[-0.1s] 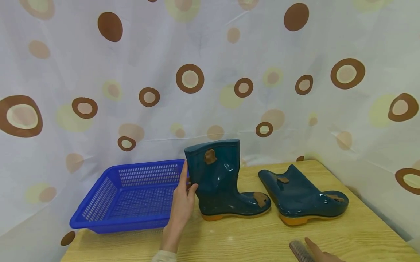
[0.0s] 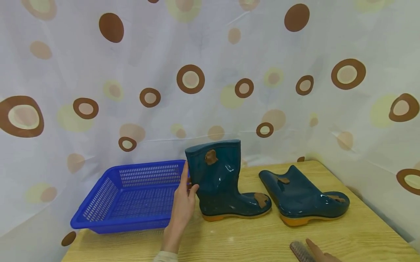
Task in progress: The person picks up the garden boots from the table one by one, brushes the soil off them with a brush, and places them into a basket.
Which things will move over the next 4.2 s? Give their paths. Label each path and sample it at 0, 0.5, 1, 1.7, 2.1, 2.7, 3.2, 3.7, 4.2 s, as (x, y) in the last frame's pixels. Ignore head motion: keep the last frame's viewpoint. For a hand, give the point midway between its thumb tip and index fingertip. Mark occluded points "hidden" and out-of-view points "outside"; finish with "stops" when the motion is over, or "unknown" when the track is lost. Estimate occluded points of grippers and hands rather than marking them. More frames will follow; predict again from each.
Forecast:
pink scrubbing brush: hidden hidden (308, 236) (303, 225) (295, 220) (280, 208) (265, 193) (254, 182) (244, 172)

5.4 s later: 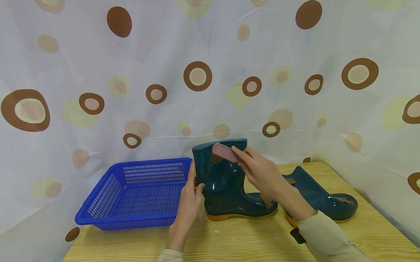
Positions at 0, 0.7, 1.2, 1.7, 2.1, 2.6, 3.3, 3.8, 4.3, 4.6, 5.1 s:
pink scrubbing brush: (232, 156) (231, 157) (232, 161) (234, 165) (234, 168) (235, 154) (232, 159) (233, 162) (235, 166) (237, 162) (235, 154)
right hand: (239, 155) (237, 157) (238, 160) (239, 164) (241, 167) (243, 155) (240, 159) (241, 162) (243, 166) (245, 163) (244, 155)

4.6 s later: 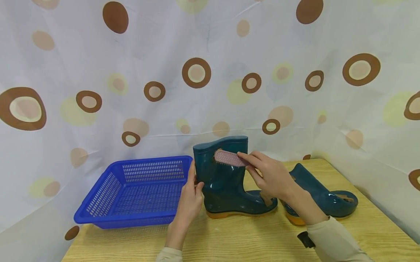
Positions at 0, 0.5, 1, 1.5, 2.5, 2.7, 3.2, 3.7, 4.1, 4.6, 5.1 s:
pink scrubbing brush: (237, 160) (234, 152) (234, 158) (236, 164) (240, 156) (240, 155) (238, 162) (239, 166) (241, 171) (249, 164) (240, 163)
right hand: (245, 161) (244, 153) (243, 159) (245, 163) (250, 157) (250, 156) (247, 162) (248, 167) (249, 170) (258, 165) (248, 164)

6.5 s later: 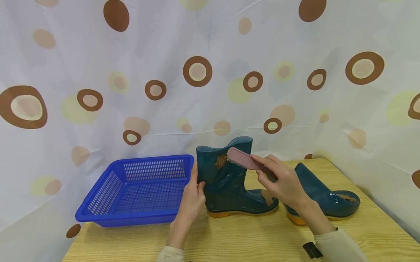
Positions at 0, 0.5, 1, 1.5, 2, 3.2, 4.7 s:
pink scrubbing brush: (250, 162) (241, 163) (240, 168) (240, 173) (246, 175) (239, 172) (243, 163)
right hand: (258, 165) (249, 166) (249, 169) (248, 174) (254, 176) (248, 175) (251, 166)

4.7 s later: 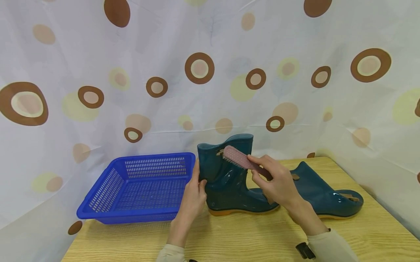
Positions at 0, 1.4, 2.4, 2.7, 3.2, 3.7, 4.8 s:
pink scrubbing brush: (245, 162) (243, 161) (247, 184) (253, 181) (262, 179) (272, 176) (276, 192)
right hand: (253, 165) (251, 165) (254, 183) (260, 181) (269, 180) (278, 177) (280, 191)

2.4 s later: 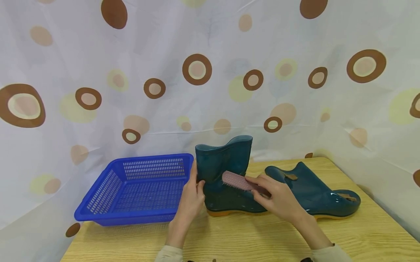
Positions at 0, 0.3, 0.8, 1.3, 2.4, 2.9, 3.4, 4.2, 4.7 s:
pink scrubbing brush: (245, 184) (251, 181) (260, 179) (270, 176) (273, 192) (281, 191) (282, 188) (279, 193) (285, 194)
right hand: (252, 184) (258, 182) (267, 180) (275, 177) (278, 192) (285, 191) (285, 187) (283, 193) (289, 193)

